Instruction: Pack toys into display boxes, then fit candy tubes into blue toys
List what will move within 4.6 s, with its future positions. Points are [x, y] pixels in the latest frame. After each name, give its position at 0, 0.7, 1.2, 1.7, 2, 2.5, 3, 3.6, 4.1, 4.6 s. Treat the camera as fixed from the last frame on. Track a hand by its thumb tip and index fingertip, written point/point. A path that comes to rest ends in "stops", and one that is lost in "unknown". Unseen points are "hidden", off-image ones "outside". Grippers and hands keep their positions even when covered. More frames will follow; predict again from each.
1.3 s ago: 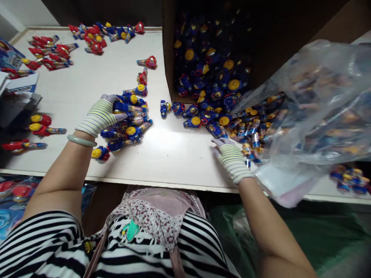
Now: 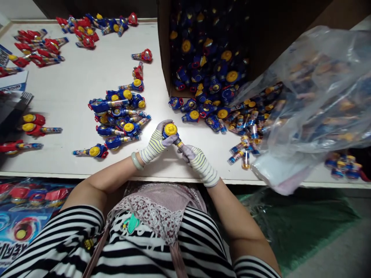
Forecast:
blue toy with yellow dial: [170, 131] [117, 106] hidden hidden hidden hidden hidden hidden hidden hidden
candy tube: [182, 147] [140, 112] hidden hidden hidden hidden hidden hidden hidden hidden
blue toy with yellow dial: [192, 116] [192, 116] [194, 125] [173, 131] [174, 134] [174, 135] [102, 104] hidden hidden hidden
candy tube: hidden hidden [210, 152] [187, 146] [186, 150] [185, 152] [122, 111] hidden hidden hidden
blue toy with yellow dial: hidden hidden [191, 119] [191, 119] [191, 119] [191, 119] [191, 119] [190, 133] [177, 140] [181, 144]
candy tube: hidden hidden [234, 136] [234, 136] [234, 136] [234, 136] [236, 137] [213, 153] [193, 148] [190, 156]
left hand: [177, 135]/[172, 121] [132, 110]/[120, 88] [195, 132]/[195, 120] [177, 126]/[177, 122] [180, 132]/[177, 127] [179, 134]/[176, 129] [121, 103]/[108, 85] [189, 139]/[194, 128] [177, 146]/[185, 140] [181, 147]/[185, 140]
right hand: [182, 144]/[177, 150] [225, 158]/[221, 151] [214, 155]/[211, 148] [186, 148]/[185, 143] [182, 151]/[184, 148] [179, 150]/[180, 152] [223, 142]/[223, 134] [212, 153]/[210, 148] [189, 152]/[190, 144] [189, 150]/[182, 159]

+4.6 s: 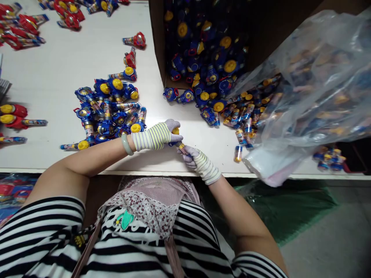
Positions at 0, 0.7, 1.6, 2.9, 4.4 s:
blue toy with yellow dial: [175, 137] [170, 140] [150, 144] hidden hidden
candy tube: [184, 150] [180, 152] [159, 155] hidden hidden
pile of assembled blue toys: [109, 111] [109, 111] [109, 111] [101, 117] [95, 84]
left hand: [175, 141]/[179, 134] [170, 143]/[175, 139] [153, 147]/[158, 142] [146, 140]/[148, 132] [176, 107]/[177, 97]
right hand: [184, 144]/[177, 153] [176, 148]/[178, 156] [160, 156]/[168, 152] [183, 169]/[182, 160] [256, 86]/[277, 79]

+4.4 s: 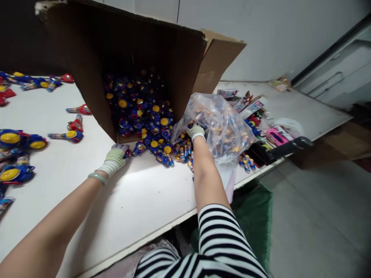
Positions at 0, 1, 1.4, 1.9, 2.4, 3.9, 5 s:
blue toy with yellow dial: [127, 153] [130, 162] [128, 170] [110, 184] [108, 193] [107, 188] outside
candy tube: hidden hidden [187, 184] [138, 185] [131, 201] [126, 196] [24, 216]
left hand: [129, 156]/[129, 146] [134, 166]/[129, 154] [133, 174]/[127, 159] [121, 179]/[121, 168] [122, 193]/[120, 176] [118, 185]/[114, 176] [43, 181]/[25, 172]
right hand: [184, 127]/[194, 121] [165, 168]/[165, 155] [185, 189]/[191, 179] [138, 190]/[141, 182] [122, 205]/[128, 209] [115, 201]/[123, 200] [152, 218]/[148, 209]

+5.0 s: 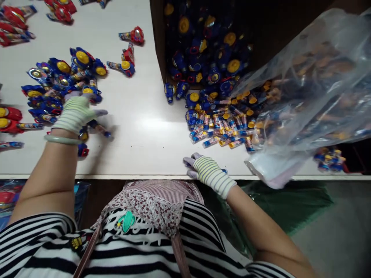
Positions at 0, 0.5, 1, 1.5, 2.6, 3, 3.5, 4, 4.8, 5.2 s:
candy tube: [103, 130] [94, 143] stops
blue toy with yellow dial: [169, 92] [173, 94] [158, 122] [162, 127] [105, 113] [83, 108] [83, 108] hidden hidden hidden
candy tube: hidden [197, 155] [175, 138] [173, 141] [125, 118] [104, 107] stops
blue toy with yellow dial: hidden hidden hidden [190, 117] [190, 117] [186, 131] [179, 129] [174, 131] [114, 114] [52, 92]
candy tube: hidden hidden hidden hidden hidden [209, 152] [195, 144] [186, 146] [140, 120] [75, 94]
candy tube: hidden hidden hidden hidden hidden hidden hidden hidden [160, 125] [180, 132]
left hand: [111, 109]/[99, 98] [176, 100]/[172, 88] [165, 124]/[160, 113] [171, 133]/[167, 116] [149, 112]/[149, 81] [185, 133]/[191, 125] [180, 132]/[180, 118] [182, 135]/[179, 126] [119, 114]/[116, 107] unknown
right hand: [190, 169]/[186, 161] [193, 156]/[191, 148] [173, 140]/[174, 135] [171, 140]/[168, 143] [212, 142]/[211, 136] [206, 151]/[207, 147] [191, 146]/[193, 136] [182, 145]/[184, 139] [157, 136]/[157, 133] [164, 135]/[161, 125]

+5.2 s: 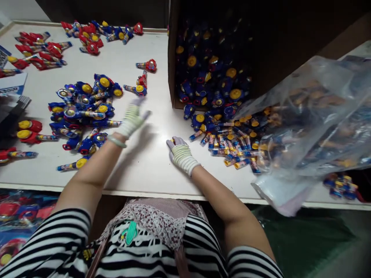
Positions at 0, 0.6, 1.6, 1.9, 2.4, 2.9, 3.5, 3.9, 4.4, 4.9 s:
blue toy with yellow dial: [188, 112] [172, 126] [180, 151] [177, 151] [179, 155] [180, 151] [177, 155] [177, 154] stops
candy tube: [185, 152] [209, 161] [188, 168] [186, 165] [186, 173] [189, 166] [184, 171] [185, 169] [184, 168] [185, 164]
right hand: [170, 153]/[167, 143] [207, 165]/[210, 157] [186, 162]/[181, 167] [182, 164]/[182, 167] [182, 170]/[181, 175] [183, 164]/[184, 161] [180, 165]/[178, 166] [180, 167]/[181, 168] [180, 164]/[179, 169] [180, 164]/[181, 165]

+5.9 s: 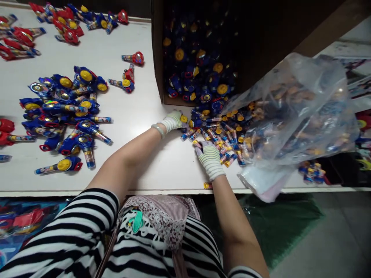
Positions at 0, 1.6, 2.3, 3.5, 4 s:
blue toy with yellow dial: [183, 120] [94, 109] [94, 109] hidden hidden
blue toy with yellow dial: hidden hidden [172, 134] [136, 136] hidden
candy tube: hidden [194, 137] [188, 142] [157, 149] hidden
left hand: [188, 127]/[182, 117] [171, 121]/[172, 108] [170, 133]/[174, 127] [139, 130]/[140, 130] [173, 90]/[173, 79]
right hand: [196, 147]/[198, 142] [193, 136]/[195, 131] [189, 146]/[187, 137] [158, 153]/[156, 151] [162, 137]/[159, 130]

